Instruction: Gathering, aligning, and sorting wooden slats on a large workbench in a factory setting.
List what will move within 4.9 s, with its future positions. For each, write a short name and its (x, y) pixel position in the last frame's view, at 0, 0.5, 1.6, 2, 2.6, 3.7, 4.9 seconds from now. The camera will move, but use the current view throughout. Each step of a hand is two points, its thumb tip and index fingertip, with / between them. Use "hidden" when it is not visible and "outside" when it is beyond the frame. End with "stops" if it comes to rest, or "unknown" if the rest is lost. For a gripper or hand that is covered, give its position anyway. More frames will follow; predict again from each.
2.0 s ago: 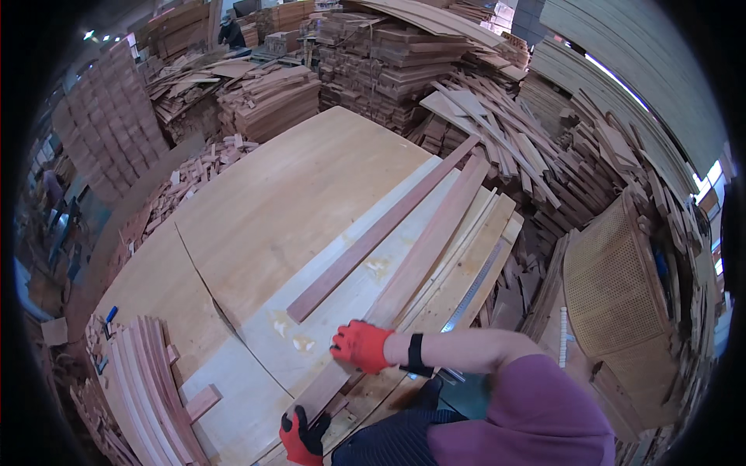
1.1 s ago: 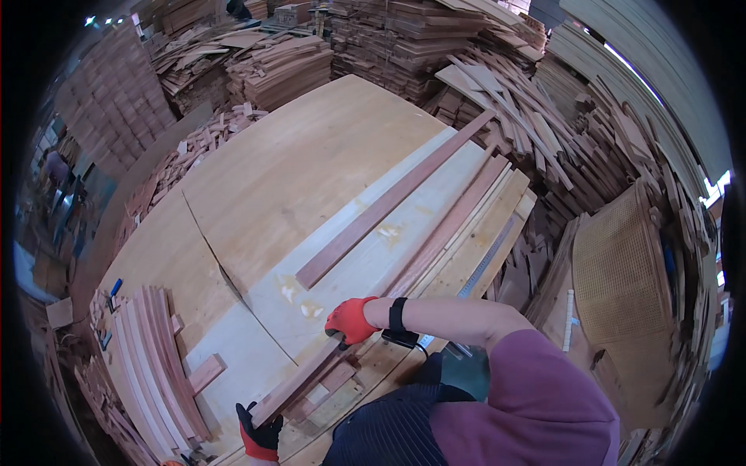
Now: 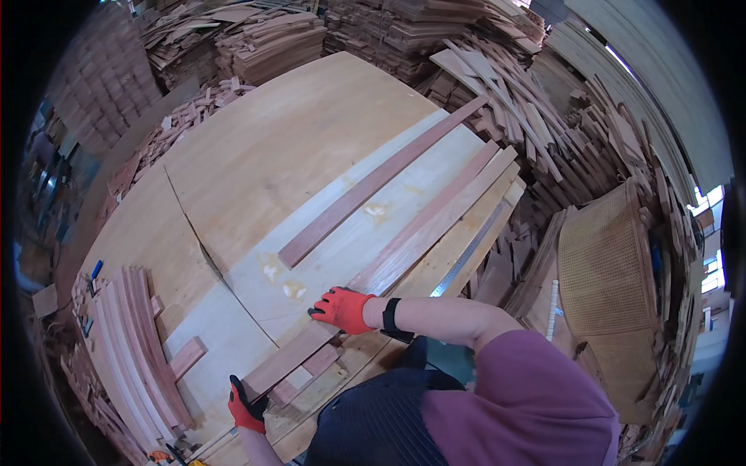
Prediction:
long pale wooden plank: (385, 280) (371, 273) (373, 273) (373, 277) (387, 272) (387, 267) (355, 290)
long pinkish wooden plank: (375, 269) (377, 280) (377, 284) (378, 285) (396, 273) (391, 269) (348, 301)
plywood sliding saw table: (282, 216) (282, 216) (282, 216) (282, 216) (240, 297) stops
left hand: (229, 378)/(241, 379) (251, 386)/(247, 378) (281, 377)/(266, 362) (283, 379)/(265, 362) (258, 447)/(242, 440) outside (94, 358)/(92, 349)
right hand: (344, 330)/(317, 313) (339, 315)/(325, 309) (377, 306)/(357, 267) (376, 306)/(359, 269) (375, 310)/(360, 274) (372, 303)/(359, 266) (347, 301)/(342, 287)

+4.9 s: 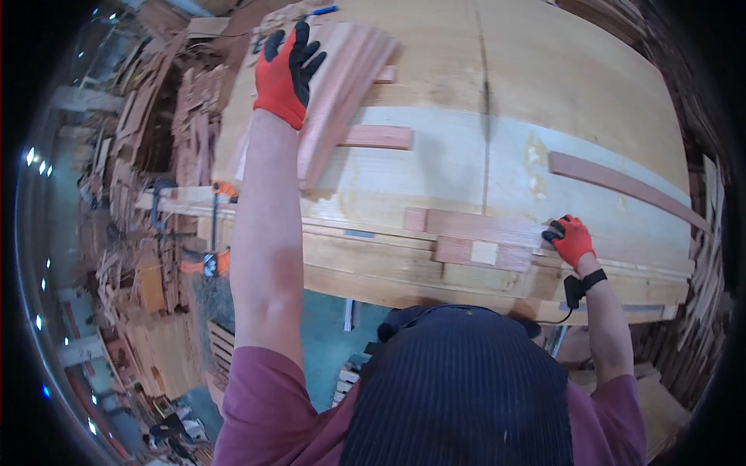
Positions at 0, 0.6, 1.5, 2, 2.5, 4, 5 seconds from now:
long pale wooden plank: (565, 239) (476, 219) (438, 216) (498, 233) (514, 237) (493, 230) (587, 248)
long pinkish wooden plank: (548, 239) (471, 226) (437, 224) (496, 241) (512, 246) (492, 235) (586, 255)
left hand: (296, 43)/(297, 37) (246, 281)/(244, 277) (282, 211)/(291, 204) (304, 180)/(307, 175) (407, 237)/(401, 191) (413, 236)/(407, 193) (379, 224)/(373, 199)
right hand: (553, 238)/(558, 225) (490, 224)/(492, 209) (438, 225)/(443, 203) (556, 261)/(577, 226) (542, 265)/(550, 228) (551, 262)/(572, 228) (545, 264)/(566, 231)

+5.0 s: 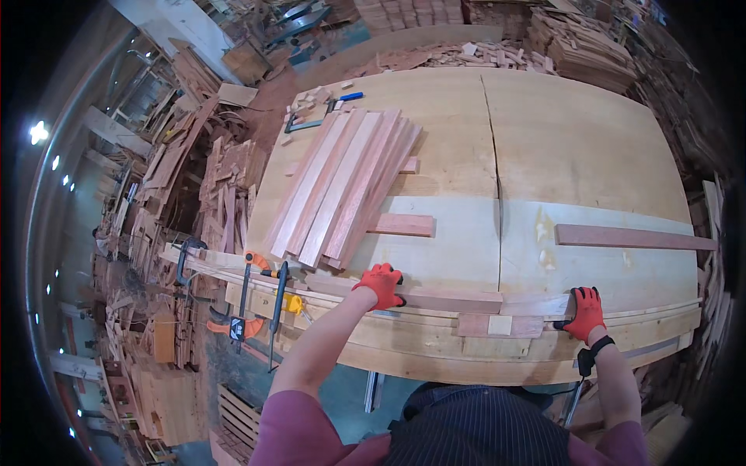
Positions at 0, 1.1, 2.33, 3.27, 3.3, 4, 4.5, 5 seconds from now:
long pale wooden plank: (597, 303) (595, 305) (547, 293) (417, 291) (418, 291) (438, 305) (438, 299) (435, 292)
long pinkish wooden plank: (597, 310) (595, 312) (524, 298) (416, 298) (416, 298) (437, 313) (437, 307) (434, 299)
short pale wooden slat: (399, 296) (396, 193) (388, 190) stops
left hand: (402, 304)/(396, 282) (407, 208)/(397, 190) (334, 318)/(318, 304) (340, 337)/(323, 320) (346, 330)/(330, 313) (415, 325)/(419, 286) (414, 319)/(418, 281) (413, 313)/(416, 274)
right hand: (558, 327)/(576, 292) (560, 329)/(577, 293) (540, 303)/(542, 286) (389, 296)/(394, 286) (390, 298)/(394, 288) (595, 333)/(603, 314) (597, 329)/(603, 315) (593, 324)/(601, 310)

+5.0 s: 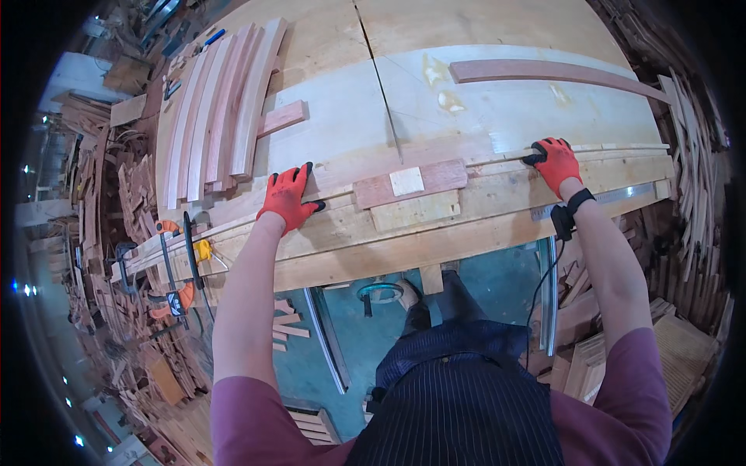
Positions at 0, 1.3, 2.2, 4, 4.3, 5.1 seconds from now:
long pale wooden plank: (332, 175) (290, 194) (248, 106) (241, 103) stops
long pinkish wooden plank: (335, 183) (294, 203) (256, 104) hidden hidden hidden
long dark reddish plank: (569, 72) (569, 72) (569, 72) (569, 72) (553, 66) (560, 109)
small pale wood offcut: hidden (442, 156) (441, 158) outside hidden hidden
left hand: (317, 206)/(305, 164) (304, 199)/(292, 181) (255, 107)/(239, 91) (240, 215)/(223, 205) (260, 260)/(242, 249) (382, 164)/(363, 144)
right hand: (532, 161)/(537, 146) (472, 153)/(473, 125) (468, 159)/(468, 137) outside (518, 84)/(514, 58) (483, 136)/(479, 128)

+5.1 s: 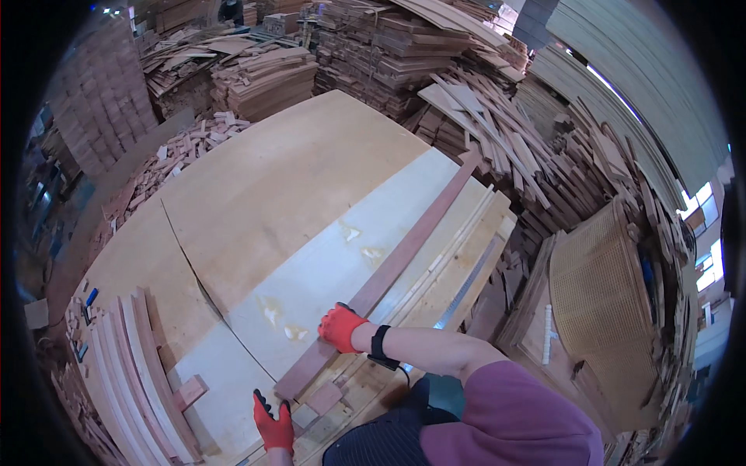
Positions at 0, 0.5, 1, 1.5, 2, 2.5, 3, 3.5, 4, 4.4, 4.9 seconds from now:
long dark reddish plank: (390, 270) (378, 301) (362, 328) (363, 330) (372, 335) (383, 340) (385, 332) (365, 335) (370, 324) (308, 370) (287, 401)
small reddish wood offcut: hidden hidden hidden hidden hidden hidden hidden (283, 404) (173, 377) hidden hidden
plywood sliding saw table: (274, 268) (274, 268) (274, 268) (274, 268) (242, 306) (238, 304) (237, 308) (243, 315) stops
left hand: (282, 405)/(258, 394) (277, 408)/(260, 390) (245, 447)/(228, 439) (246, 462)/(230, 455) outside outside outside (285, 407)/(265, 394) (171, 382)/(163, 380) (152, 410)/(130, 400) (268, 428)/(246, 418)
right hand: (339, 340)/(333, 334) (334, 356)/(325, 330) (370, 352)/(356, 316) (377, 349)/(358, 318) (368, 352)/(356, 318) (364, 351)/(354, 314) (362, 352)/(352, 316) (362, 340)/(353, 313) (365, 330)/(356, 321) (318, 364)/(304, 348) (344, 348)/(333, 334)

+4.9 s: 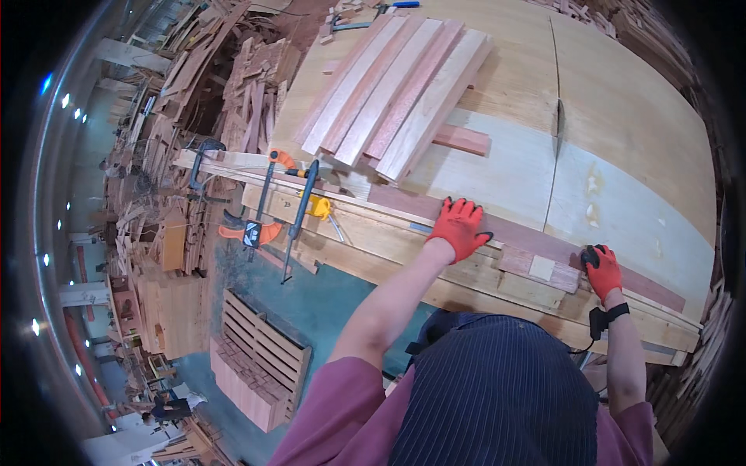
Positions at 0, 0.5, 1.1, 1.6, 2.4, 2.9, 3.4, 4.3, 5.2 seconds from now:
long dark reddish plank: (542, 243) (528, 237) (543, 246) (547, 247) (550, 248) (617, 279) (617, 278) (555, 249) (468, 215)
short dark reddish slat: hidden hidden hidden hidden hidden (455, 216) (475, 210) (405, 89) (407, 89)
plywood sliding saw table: (536, 157) (536, 157) (549, 158) (551, 155) (551, 152) (549, 159) stops
left hand: (487, 237)/(478, 209) (470, 244)/(473, 206) (460, 243)/(466, 207) (457, 238)/(464, 203) (457, 234)/(462, 199) (447, 219)/(441, 193) (448, 219)/(451, 196) (405, 115)/(399, 94) (391, 235)/(377, 210)
right hand: (588, 267)/(593, 250) (560, 259)/(573, 242) (594, 298)/(609, 282) (600, 296)/(609, 283) (594, 291)/(607, 286) (604, 282)/(612, 272) (611, 279)/(617, 264) (562, 256)/(565, 241) (454, 229)/(465, 206)

